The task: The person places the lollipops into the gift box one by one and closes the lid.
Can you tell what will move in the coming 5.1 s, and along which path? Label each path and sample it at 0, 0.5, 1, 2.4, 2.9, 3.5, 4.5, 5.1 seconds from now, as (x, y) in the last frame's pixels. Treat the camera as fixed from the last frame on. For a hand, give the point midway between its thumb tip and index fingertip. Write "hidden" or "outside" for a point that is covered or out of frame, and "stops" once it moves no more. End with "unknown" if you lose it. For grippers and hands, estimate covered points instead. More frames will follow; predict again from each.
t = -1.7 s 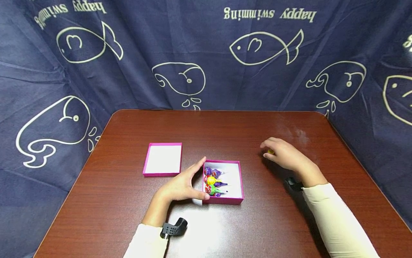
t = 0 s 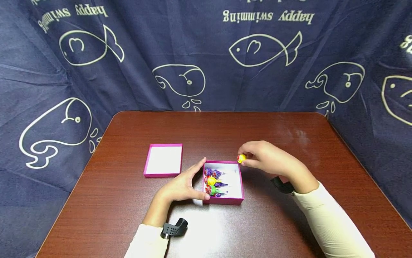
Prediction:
yellow lollipop: (242, 158) (220, 166) (213, 171) stops
right hand: (244, 161) (226, 171) (219, 174) (217, 174) (220, 173) (219, 177) (237, 159) (186, 138)

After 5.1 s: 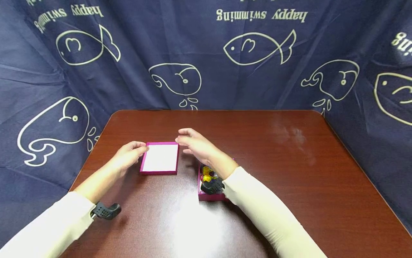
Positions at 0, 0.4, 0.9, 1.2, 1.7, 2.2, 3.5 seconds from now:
pink gift box lid: (160, 158) (159, 158) (160, 151) (165, 133) (189, 119) (205, 131) (218, 173)
left hand: (151, 147) (150, 150) (151, 144) (151, 123) (171, 114) (195, 139) (207, 188)
right hand: (181, 136) (177, 142) (175, 138) (186, 122) (212, 115) (224, 133) (237, 188)

